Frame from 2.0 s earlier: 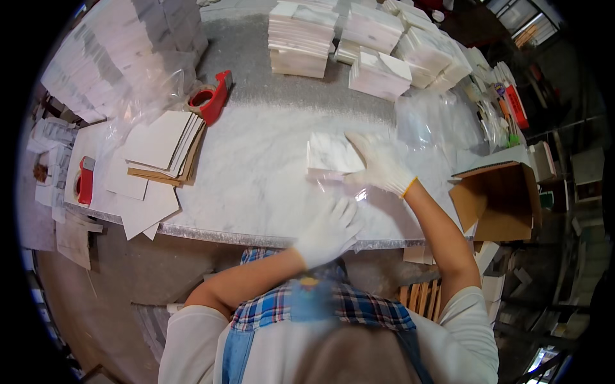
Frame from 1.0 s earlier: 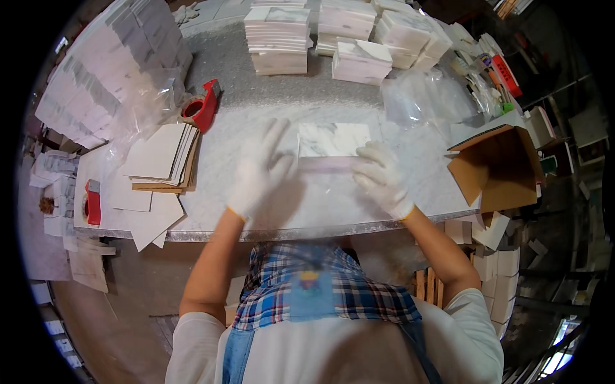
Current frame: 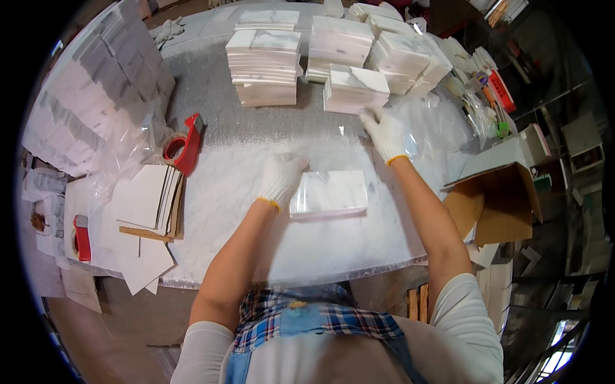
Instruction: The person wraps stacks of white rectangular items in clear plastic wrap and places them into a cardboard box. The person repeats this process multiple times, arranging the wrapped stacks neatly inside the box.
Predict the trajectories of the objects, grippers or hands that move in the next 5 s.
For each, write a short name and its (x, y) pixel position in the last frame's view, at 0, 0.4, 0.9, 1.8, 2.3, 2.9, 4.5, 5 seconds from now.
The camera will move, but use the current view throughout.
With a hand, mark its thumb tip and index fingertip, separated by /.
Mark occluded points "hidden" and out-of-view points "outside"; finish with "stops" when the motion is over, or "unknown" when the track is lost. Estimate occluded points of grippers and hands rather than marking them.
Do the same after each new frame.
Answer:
small bunch of grey-veined marble tiles: (358, 81) (360, 80) (339, 146) (332, 186) stops
clear plastic wrap sheet: (327, 167) (325, 170) (315, 177) (329, 155) (332, 195) (336, 203) (338, 199) (327, 200)
left hand: (304, 160)/(306, 166) (304, 162)/(305, 164) (307, 155)/(310, 163) (309, 139)/(314, 137) (307, 204)/(317, 196) (326, 195)/(319, 175) (323, 210)/(334, 175) (315, 178)/(305, 172)
right hand: (360, 119)/(366, 107) (361, 98)/(361, 65) (349, 173)/(355, 120) (348, 152)/(348, 143) (368, 201)/(361, 178) (363, 217)/(355, 209) (381, 191)/(382, 179) (349, 168)/(348, 166)

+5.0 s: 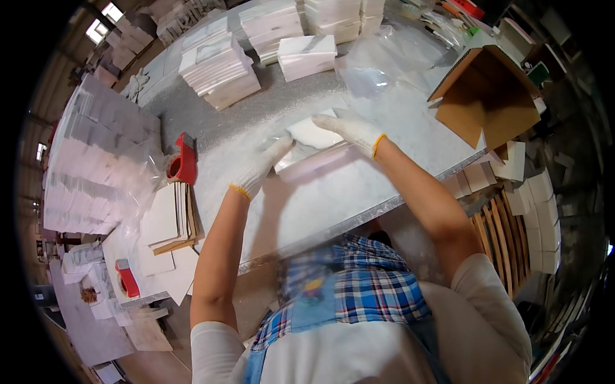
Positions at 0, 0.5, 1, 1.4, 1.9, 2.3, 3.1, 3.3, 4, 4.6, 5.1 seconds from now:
stack of white marble tiles: (311, 151) (314, 159) (320, 180) (321, 179) (327, 180) (315, 176) (264, 203) (250, 209) (314, 221) (322, 217) (348, 169)
small bunch of grey-veined marble tiles: (308, 140) (309, 145) (315, 163) (317, 162) (320, 165) (325, 164) (248, 184) (237, 188) (298, 225) (306, 225) (339, 176)
clear plastic wrap sheet: (312, 154) (314, 162) (319, 183) (320, 183) (329, 183) (313, 179) (265, 203) (250, 208) (314, 221) (322, 217) (348, 169)
open cardboard box: (487, 94) (487, 94) (487, 94) (487, 94) (487, 94) (487, 94) (487, 94) (487, 94) (487, 94) (466, 88) (406, 129)
left hand: (288, 137)/(285, 138) (299, 175)/(274, 152) (328, 219)/(273, 162) (313, 215)/(272, 164) (348, 205)/(336, 147) (313, 205)/(283, 148) (273, 226)/(263, 198) (268, 230)/(265, 209) (285, 227)/(306, 208) (289, 221)/(310, 196) (327, 170)/(339, 148)
right hand: (315, 116)/(322, 118) (332, 159)/(331, 123) (341, 207)/(353, 141) (347, 174)/(358, 141) (352, 205)/(354, 141) (313, 200)/(293, 137) (282, 237)/(265, 162) (274, 240)/(256, 161) (425, 149)/(427, 144) (472, 131)/(476, 144) (410, 231)/(414, 205)

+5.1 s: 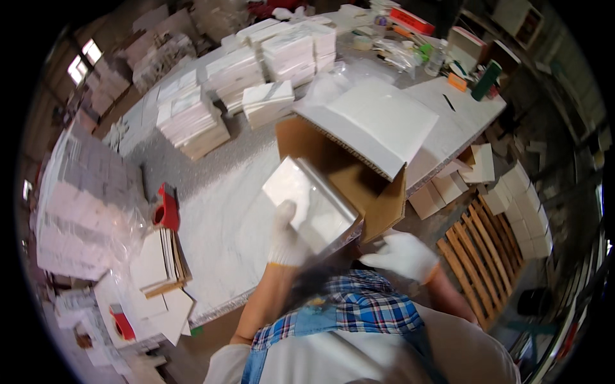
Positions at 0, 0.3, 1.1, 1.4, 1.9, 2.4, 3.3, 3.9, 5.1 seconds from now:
stack of white marble tiles: (309, 204) (321, 195) (379, 144) (381, 150) (389, 144) (410, 126) (401, 130) stops
small bunch of grey-veined marble tiles: (302, 210) (322, 196) hidden hidden hidden hidden hidden hidden hidden
clear plastic wrap sheet: (309, 204) (325, 197) (378, 144) (381, 150) (388, 144) (409, 126) hidden hidden hidden
open cardboard box: (357, 158) (368, 155) (361, 158) (364, 157) (361, 153) (405, 125) (400, 127) stops
clear plastic wrap sheet: hidden hidden hidden hidden hidden hidden (127, 241) (117, 239) (279, 205)
left hand: (289, 206)/(301, 185) (308, 194)/(317, 178) (389, 144)/(370, 152) (397, 162)/(389, 151) (407, 155)/(394, 143) (416, 133)/(411, 132) (120, 214)/(103, 209) (128, 200)/(127, 201) (223, 263)/(183, 242)
right hand: (376, 250)/(377, 226) (434, 113)/(437, 92) (414, 98)/(410, 90) (420, 100)/(416, 93) (426, 99)/(422, 92) (463, 87)/(459, 86) (412, 252)/(411, 241) (345, 248)/(342, 237) (330, 164)/(325, 155)

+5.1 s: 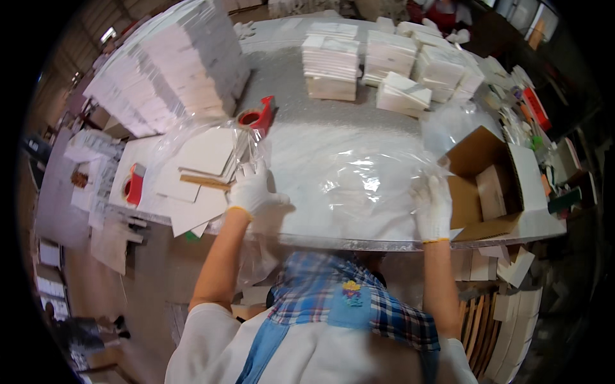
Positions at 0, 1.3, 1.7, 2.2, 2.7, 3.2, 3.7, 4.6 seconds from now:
clear plastic wrap sheet: (370, 182) (379, 195) (374, 196) (388, 211) (375, 197) (358, 201) (347, 212) (330, 202)
left hand: (284, 196)/(260, 154) (251, 94)/(240, 98) (306, 147)/(296, 123) (373, 198)/(377, 182) (351, 145)/(350, 143) (373, 125)/(369, 123) (372, 159)/(369, 156) (379, 155)/(376, 155)
right hand: (434, 179)/(432, 169) (430, 215)/(427, 206) (422, 213)/(417, 205) (422, 225)/(420, 220) (406, 232)/(406, 225) (374, 242)/(363, 243) (377, 264)/(382, 259) (331, 212)/(336, 208)

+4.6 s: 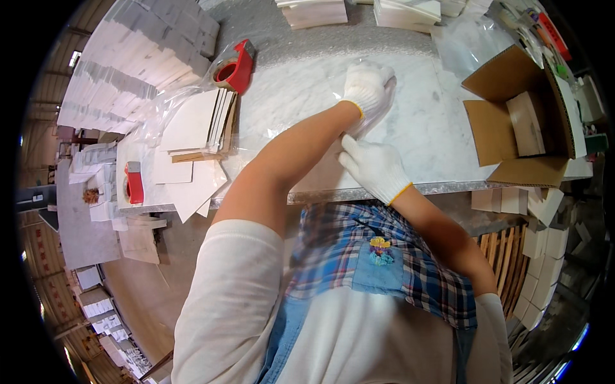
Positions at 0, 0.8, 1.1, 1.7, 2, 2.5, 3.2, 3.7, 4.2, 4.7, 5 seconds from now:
clear plastic wrap sheet: (341, 144) (345, 136) (343, 136) (365, 150) (355, 168) (355, 154) (361, 123) (368, 115) stops
small bunch of grey-striped marble tiles: hidden hidden hidden hidden hidden hidden (407, 1) (407, 1) (407, 1) (410, 4) (395, 15)
left hand: (391, 80)/(388, 80) (390, 86)/(389, 82) (390, 85)/(389, 81) (391, 99)/(388, 82) (393, 111)/(389, 78) (383, 114)/(378, 105) (391, 138)/(387, 125) (396, 141)/(390, 125) (402, 147)/(400, 122) stops
right hand: (343, 157)/(350, 151) (340, 155)/(345, 152) (340, 158)/(341, 153) (394, 201)/(392, 184) (395, 230)/(391, 222) (393, 216)/(389, 211) (399, 102)/(416, 94) (387, 63)/(395, 44) (411, 26)/outside (417, 20)/outside (399, 39)/(403, 6)

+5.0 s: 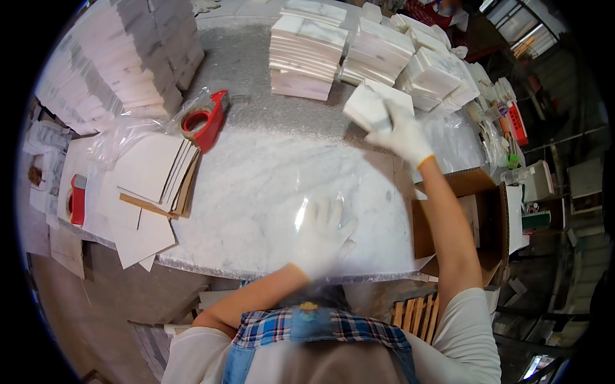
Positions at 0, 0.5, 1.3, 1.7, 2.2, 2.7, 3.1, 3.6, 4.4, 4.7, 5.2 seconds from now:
clear plastic wrap sheet: (327, 206) (322, 215) (325, 213) (325, 211) (327, 211) (326, 219) (330, 223) (326, 227) (329, 230) (329, 225) (329, 222)
small bunch of grey-striped marble tiles: (377, 108) (330, 182) (338, 195) stops
left hand: (351, 242)/(354, 220) (349, 246)/(346, 232) (350, 247)/(349, 230) (350, 247)/(349, 230) (351, 246)/(349, 234) (331, 202)/(335, 166) (331, 215)/(336, 177) (325, 218)/(330, 181) (342, 237)/(349, 217) stops
right hand: (372, 135)/(388, 100) (335, 202)/(334, 161) (354, 155)/(363, 136) (352, 150)/(354, 146) (361, 190)/(362, 187) (358, 194)/(359, 189) (357, 200)/(358, 196) (358, 211)/(357, 208) (362, 225)/(363, 220) (384, 155)/(393, 138) (389, 114)/(391, 85)

